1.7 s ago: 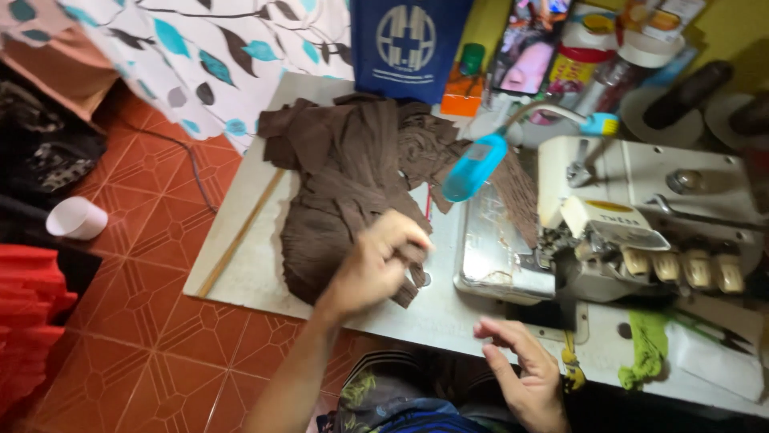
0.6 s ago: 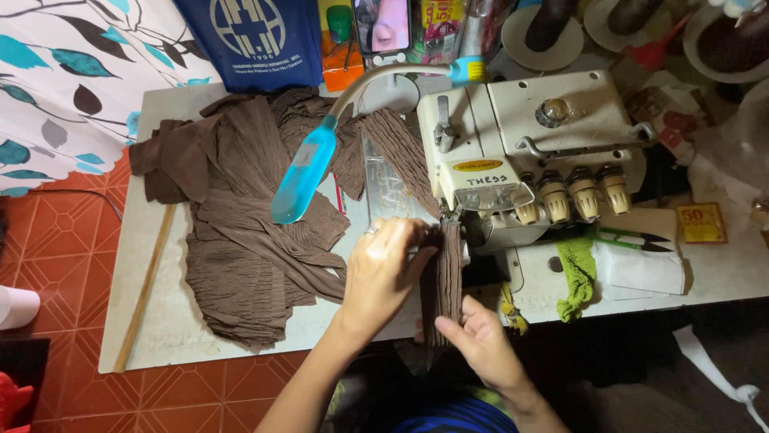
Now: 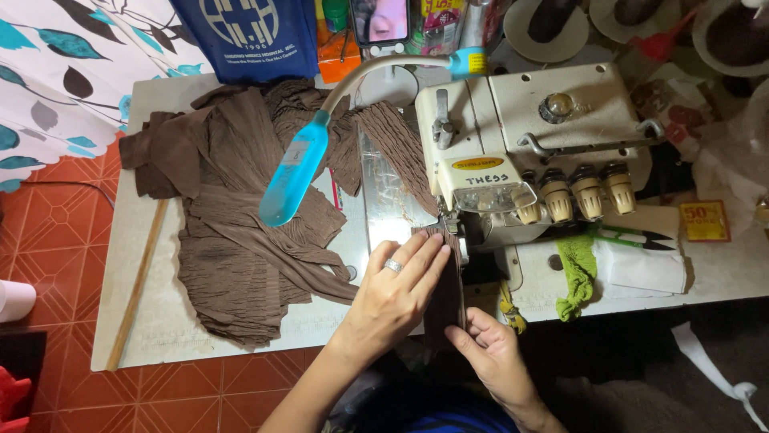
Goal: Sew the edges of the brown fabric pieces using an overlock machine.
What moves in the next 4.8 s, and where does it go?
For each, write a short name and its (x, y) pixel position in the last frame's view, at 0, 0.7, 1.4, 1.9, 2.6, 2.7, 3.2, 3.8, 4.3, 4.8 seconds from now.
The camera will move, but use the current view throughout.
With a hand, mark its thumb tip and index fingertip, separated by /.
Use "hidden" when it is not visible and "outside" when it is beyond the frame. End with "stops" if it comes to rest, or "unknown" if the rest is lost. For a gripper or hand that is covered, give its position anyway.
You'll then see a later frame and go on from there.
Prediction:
brown crinkled fabric strip: (446, 289) (444, 284) (430, 221) (408, 178) (394, 161) stops
brown crinkled fabric strip: hidden hidden hidden hidden (292, 247) (286, 245) (301, 268) (448, 308) (456, 299) (460, 290)
left hand: (429, 275)/(447, 250) (447, 273)/(433, 221) (423, 167)/(421, 124) (400, 105)/(373, 118) (202, 187)/(201, 187) (190, 212)/(201, 201) (270, 267)/(277, 264) (453, 283)/(461, 281) (439, 287)/(453, 259) (447, 296)/(451, 250)
right hand: (447, 329)/(439, 322) (450, 339)/(473, 293) (446, 305)/(451, 272) (441, 267)/(441, 232) (452, 338)/(436, 324) (445, 341)/(429, 326) (419, 361)/(417, 331) (442, 320)/(439, 301) (444, 328)/(440, 305) (457, 331)/(466, 290)

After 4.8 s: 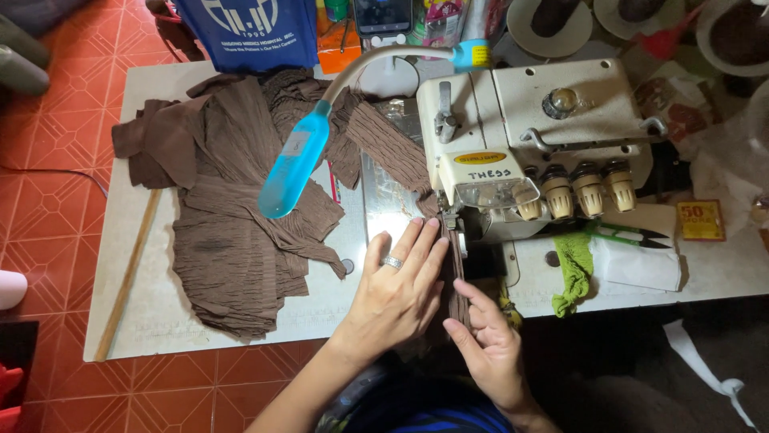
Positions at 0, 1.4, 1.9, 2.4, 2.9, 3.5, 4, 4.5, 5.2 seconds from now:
brown crinkled fabric strip: (452, 283) (425, 186) (411, 149) stops
brown crinkled fabric strip: hidden hidden hidden (282, 231) (390, 357) (316, 296) (378, 316) (418, 323) (442, 313)
left hand: (439, 288)/(444, 242) (419, 128)/(398, 89) (351, 117)/(342, 94) (212, 202)/(209, 196) (392, 325)/(387, 323) (284, 214)/(278, 198) (331, 274)/(363, 302) (384, 294)/(405, 311) (456, 252)/(438, 253)
right hand: (448, 324)/(457, 283) (438, 270)/(437, 235) (435, 292)/(440, 241) (427, 333)/(413, 314) (404, 330)/(409, 300) (364, 309)/(365, 303) (405, 312)/(413, 268) (467, 330)/(461, 297) (440, 358)/(432, 343)

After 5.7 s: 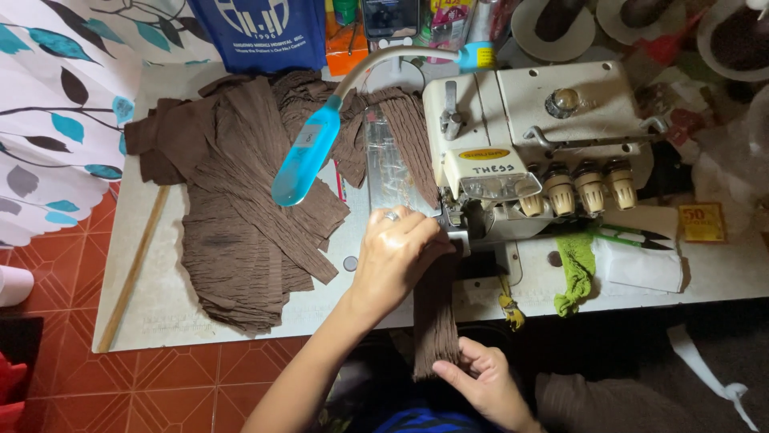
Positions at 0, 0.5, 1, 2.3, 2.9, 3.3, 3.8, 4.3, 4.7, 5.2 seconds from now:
brown crinkled fabric strip: (435, 307) (442, 297) (446, 287) (416, 182) (405, 154) stops
brown crinkled fabric strip: hidden hidden hidden hidden hidden hidden hidden (273, 216) (388, 366) (427, 353)
left hand: (449, 238)/(430, 242) (435, 277)/(442, 243) (444, 274)/(437, 221) (409, 130)/(393, 99) (275, 157)/(269, 141) (210, 180)/(204, 167) (196, 136)/(174, 120) (222, 176)/(204, 172) (378, 331)/(396, 332) (422, 344)/(426, 341)
right hand: (435, 364)/(429, 355) (443, 359)/(442, 329) (445, 353)/(454, 315) (443, 267)/(436, 242) (431, 400)/(421, 376) unknown

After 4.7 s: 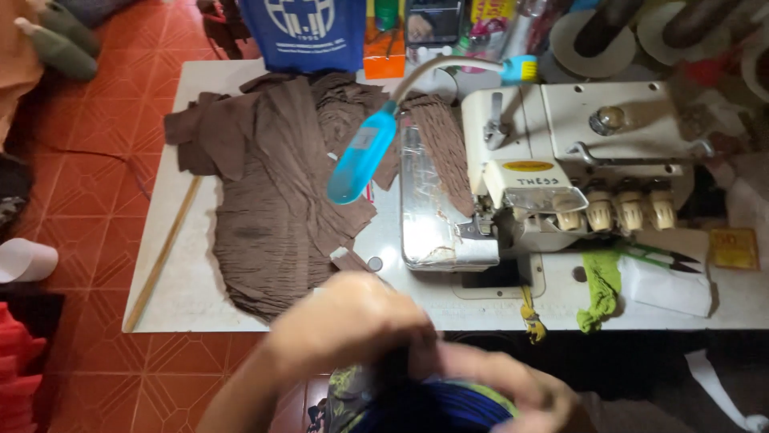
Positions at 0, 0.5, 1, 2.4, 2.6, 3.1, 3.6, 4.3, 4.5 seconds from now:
brown crinkled fabric strip: (402, 358) (440, 350) (455, 290) (451, 264) (453, 272) (466, 298) (468, 291) (463, 259) (461, 236)
left hand: (397, 320)/(415, 323) (442, 334)/(446, 332) (461, 249)/(452, 243) (460, 212)/(442, 207) (457, 214)/(442, 206) (454, 276)/(469, 247) (467, 286)/(466, 247) (464, 229)/(445, 178) (462, 204)/(441, 161)
right hand: (455, 403)/(464, 393) (466, 394)/(461, 355) (451, 303)/(455, 277) (428, 371)/(408, 347) (436, 366)/(427, 351) (458, 319)/(476, 284) (462, 336)/(469, 301) (467, 325)/(472, 293) (469, 311)/(474, 280)

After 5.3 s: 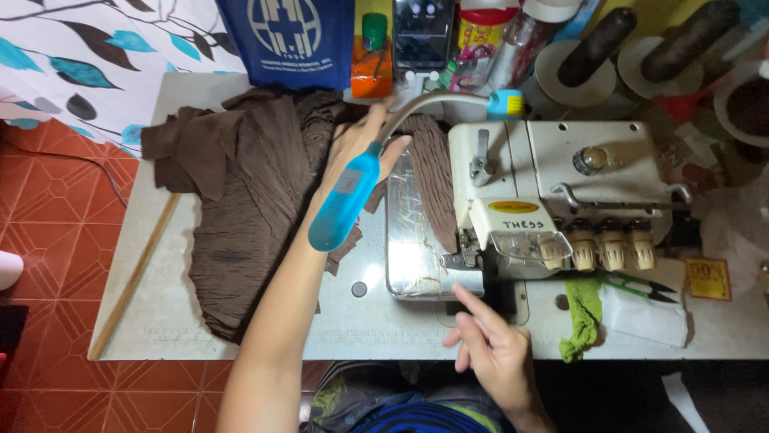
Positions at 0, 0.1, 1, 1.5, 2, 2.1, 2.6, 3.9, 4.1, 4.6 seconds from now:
brown crinkled fabric strip: hidden hidden (276, 160) (288, 225) (458, 353) (472, 344) (461, 358) (469, 343) (467, 325) (461, 307)
left hand: (405, 139)/(388, 112) (359, 137)/(353, 117) (282, 112)/(275, 107) (306, 174)/(310, 175) (420, 430)/(439, 409) outside/(458, 424) (460, 353)/(459, 305) (445, 339)/(459, 300) (456, 334)/(456, 293) (456, 274)/(438, 226)
right hand: (461, 324)/(457, 289) (457, 347)/(451, 316) (410, 356)/(401, 346) (419, 360)/(395, 344) (443, 293)/(411, 262) (454, 288)/(431, 255) (449, 344)/(442, 313) (452, 372)/(472, 332) (452, 375)/(461, 341) (453, 363)/(465, 329)

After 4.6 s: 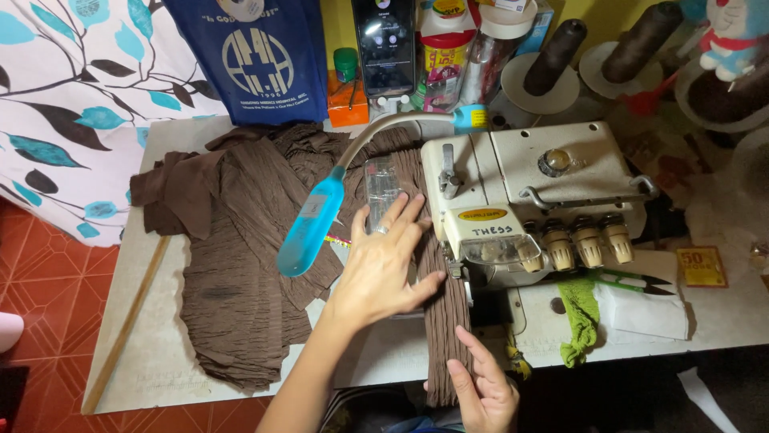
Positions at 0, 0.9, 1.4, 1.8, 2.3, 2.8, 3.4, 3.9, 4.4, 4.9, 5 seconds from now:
brown crinkled fabric strip: (445, 301) (417, 210) (394, 179) (394, 179) (394, 179) (394, 179) (394, 179) (394, 179) hidden hidden hidden
brown crinkled fabric strip: hidden hidden hidden (288, 178) (324, 272) (435, 331) (436, 325) (439, 312) (429, 280) (412, 233) (413, 221)
left hand: (442, 274)/(422, 232) (397, 162)/(386, 152) (246, 135)/(234, 131) (306, 135)/(260, 134) (330, 257)/(328, 250) (431, 288)/(421, 286) (424, 265)/(403, 268) (442, 303)/(432, 282) (426, 253)/(420, 198) (406, 185)/(402, 148) (404, 175)/(392, 142)
right hand: (451, 363)/(460, 330) (457, 312)/(450, 281) (437, 352)/(424, 340) (425, 361)/(411, 353) (421, 360)/(431, 313) (429, 352)/(421, 347) (432, 371)/(423, 357) (442, 362)/(456, 320) (439, 347)/(446, 309) (440, 313)/(433, 284) (440, 310)/(435, 279)

